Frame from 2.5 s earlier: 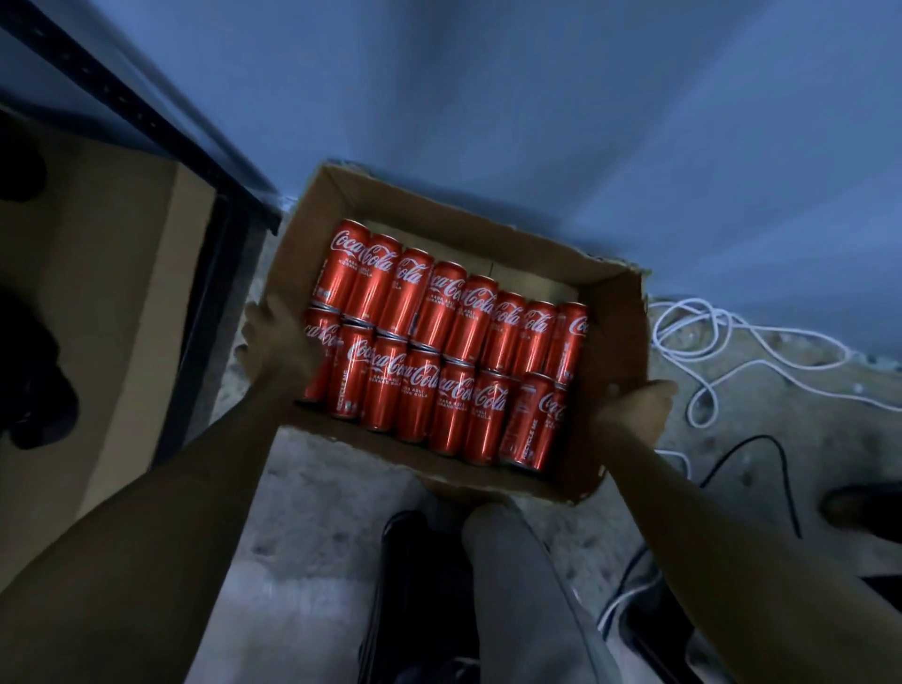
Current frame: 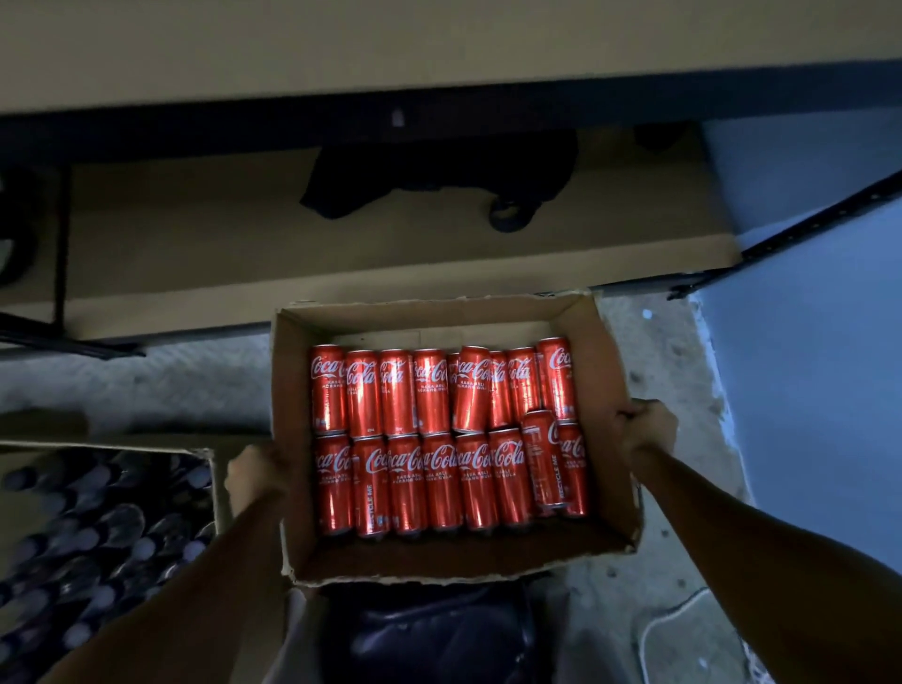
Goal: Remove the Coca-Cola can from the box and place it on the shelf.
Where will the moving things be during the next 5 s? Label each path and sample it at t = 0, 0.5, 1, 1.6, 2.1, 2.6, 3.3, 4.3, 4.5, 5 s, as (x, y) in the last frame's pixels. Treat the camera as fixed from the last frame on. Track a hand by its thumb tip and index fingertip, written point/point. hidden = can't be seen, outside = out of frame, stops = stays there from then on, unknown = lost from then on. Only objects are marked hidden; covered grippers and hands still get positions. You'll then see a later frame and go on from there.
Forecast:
open cardboard box of cans: hidden (415, 424) (432, 416) stops
red Coca-Cola can: (433, 392) (433, 392) (433, 392) (433, 392) (426, 373) (428, 377) (404, 372) hidden hidden hidden
red Coca-Cola can: (472, 389) (472, 389) (472, 389) (472, 389) (461, 372) (461, 373) (473, 371) hidden hidden hidden

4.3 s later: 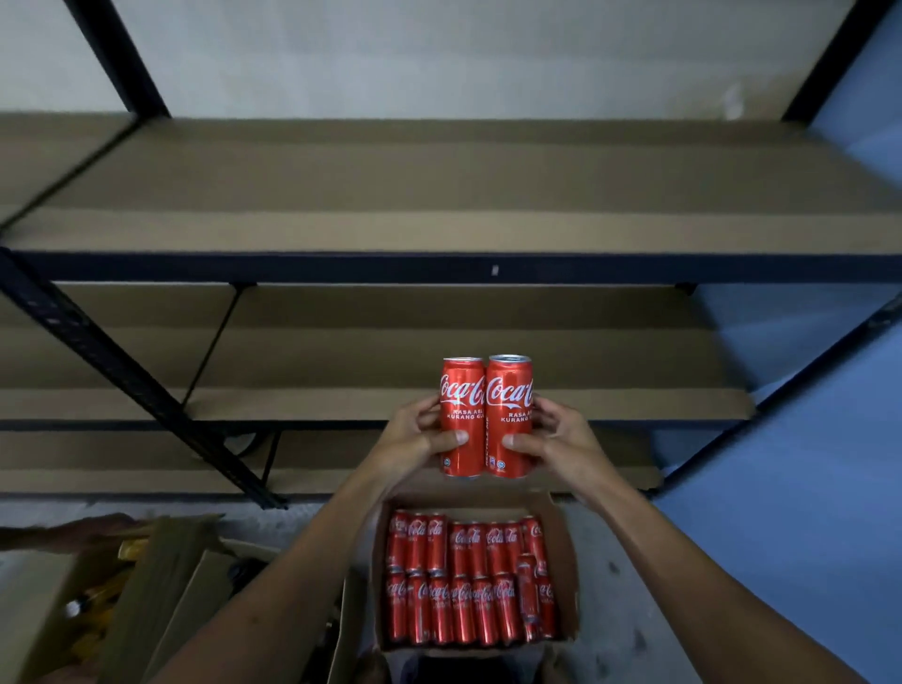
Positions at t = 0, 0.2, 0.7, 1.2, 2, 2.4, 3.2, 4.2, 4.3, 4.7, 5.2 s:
red Coca-Cola can: (462, 416) (458, 351) (460, 152) (448, 119) (432, 71) stops
red Coca-Cola can: (509, 416) (515, 351) (520, 147) (494, 114) (467, 71) stops
left hand: (470, 441)/(460, 399) (466, 378)/(455, 327) (460, 193)/(446, 133) (446, 160)/(435, 119) (437, 97)/(418, 75) (438, 108)/(408, 95) (422, 191)/(424, 190) (408, 466)/(407, 454) (405, 488)/(407, 473) (407, 534)/(408, 535) (412, 533)/(392, 536)
right hand: (501, 440)/(515, 392) (503, 384)/(518, 327) (498, 197)/(528, 137) (486, 159)/(508, 111) (459, 95)/(482, 73) (462, 101)/(493, 87) (473, 197)/(473, 194) (460, 463)/(456, 439) (456, 486)/(454, 466) (449, 535)/(449, 520) (429, 542)/(440, 533)

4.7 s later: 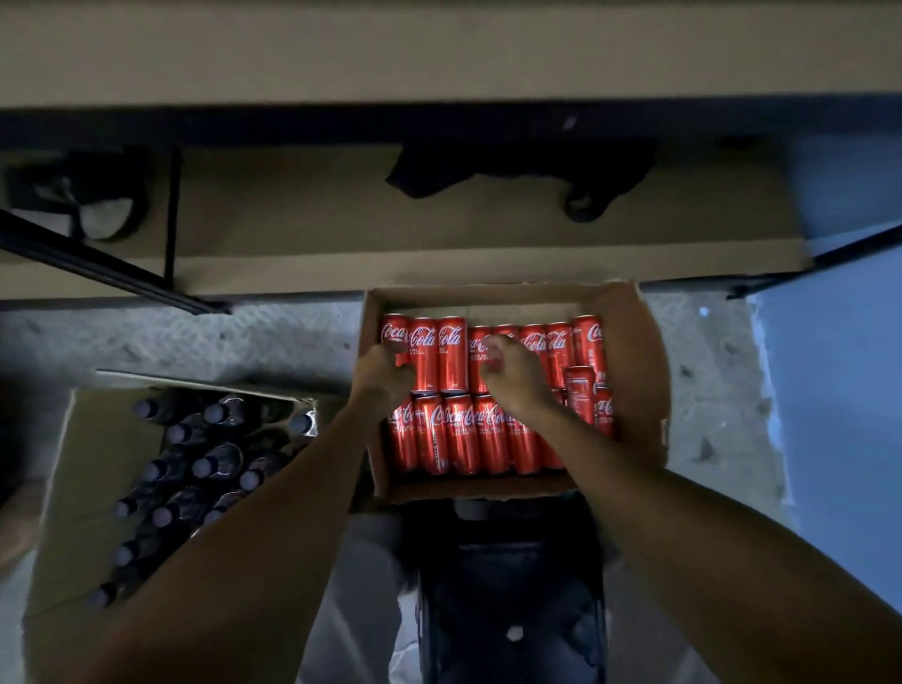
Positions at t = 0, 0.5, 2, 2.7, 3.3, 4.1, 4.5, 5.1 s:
red Coca-Cola can: (423, 354) (424, 352) (521, 404) hidden hidden hidden hidden hidden
red Coca-Cola can: (452, 354) (450, 353) (584, 374) hidden hidden hidden hidden hidden
left hand: (410, 365)/(413, 365) (417, 350)/(388, 353) (487, 411)/(475, 366) unknown
right hand: (486, 365)/(484, 340) (444, 361)/(459, 347) (519, 406)/(521, 358) unknown

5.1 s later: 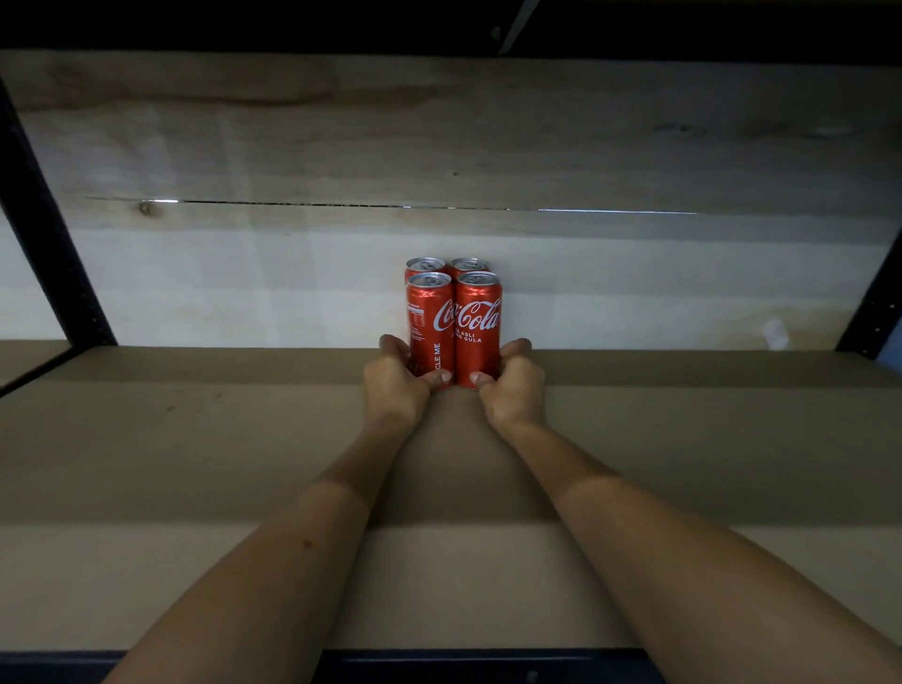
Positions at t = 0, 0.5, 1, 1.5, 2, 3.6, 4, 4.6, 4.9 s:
left hand: (450, 374)/(409, 356) (435, 386)/(416, 383) (404, 468)/(408, 461) outside/(436, 674) outside unknown
right hand: (475, 373)/(500, 355) (476, 375)/(497, 366) (487, 466)/(489, 465) outside/(515, 683) outside unknown

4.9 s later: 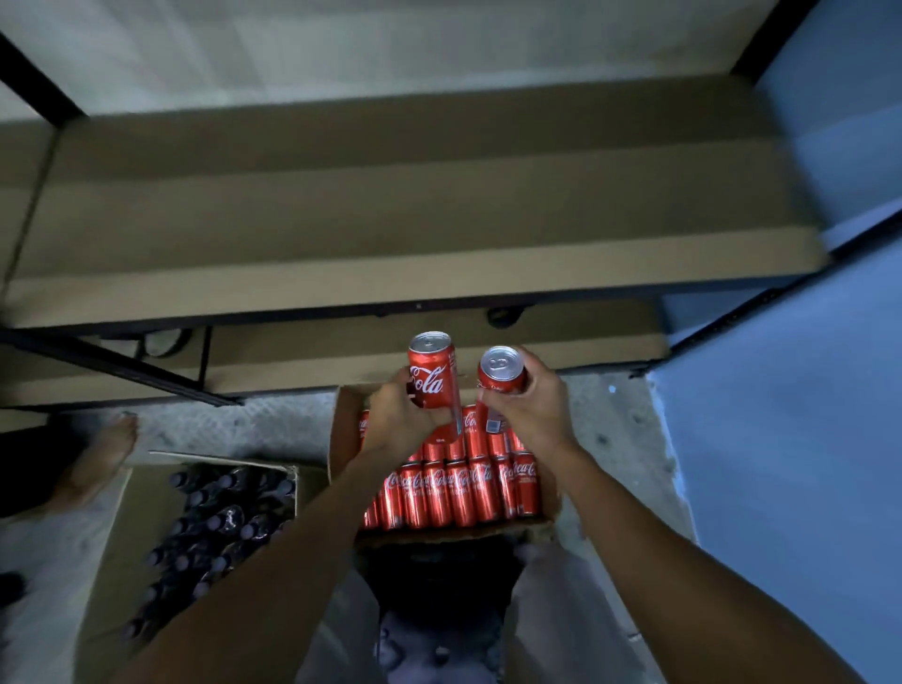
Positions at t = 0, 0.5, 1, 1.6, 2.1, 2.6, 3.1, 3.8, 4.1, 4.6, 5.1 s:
red Coca-Cola can: (433, 385) (407, 239) hidden outside outside outside outside outside stops
red Coca-Cola can: (500, 388) (500, 247) hidden hidden outside outside outside outside stops
left hand: (459, 415)/(431, 377) (449, 307)/(412, 228) unknown
right hand: (472, 394)/(496, 358) (469, 268)/(519, 186) unknown

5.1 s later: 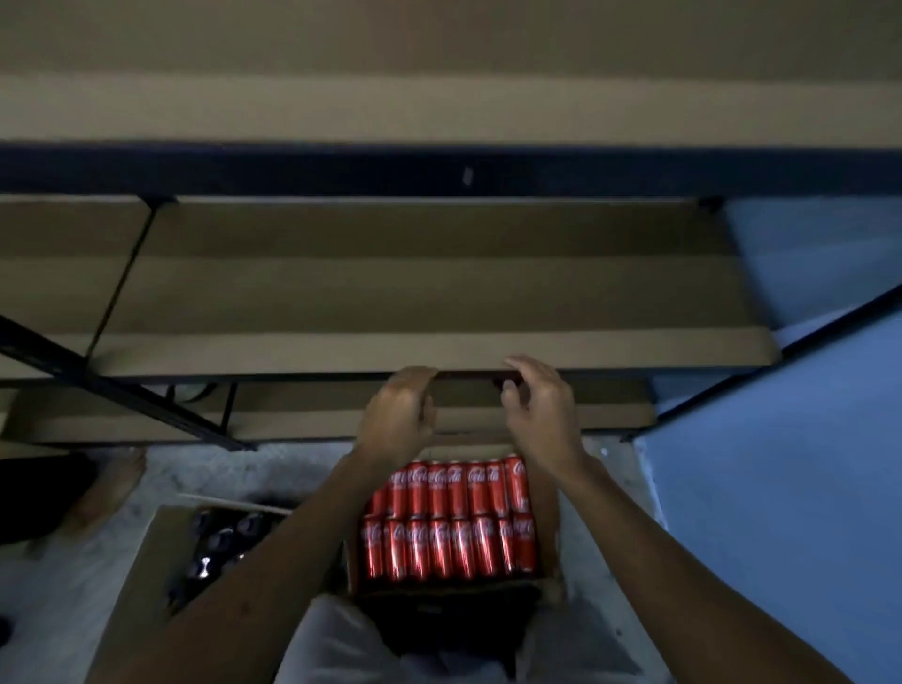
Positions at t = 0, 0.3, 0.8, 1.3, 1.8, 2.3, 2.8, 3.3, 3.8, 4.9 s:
red Coca-Cola can: (462, 549) (462, 549) (462, 549) (469, 545) (470, 545) (465, 528) (471, 536) (460, 499) (374, 343) outside
red Coca-Cola can: (486, 547) (486, 547) (486, 547) (490, 541) (488, 542) (484, 528) (501, 535) (520, 504) (500, 346) outside
left hand: (423, 403)/(433, 373) (440, 488)/(444, 483) (464, 546)/(462, 541) (475, 561)/(476, 543) (487, 552)/(477, 539) (478, 539)/(471, 526) (480, 551)/(467, 518) (475, 506)/(457, 448) (425, 368)/(406, 279) outside
right hand: (512, 384)/(505, 363) (500, 474)/(500, 460) (487, 543)/(487, 538) (480, 547)/(501, 531) (491, 547)/(490, 537) (477, 529)/(482, 525) (491, 541)/(492, 519) (497, 493)/(504, 455) (471, 342)/(483, 281) outside

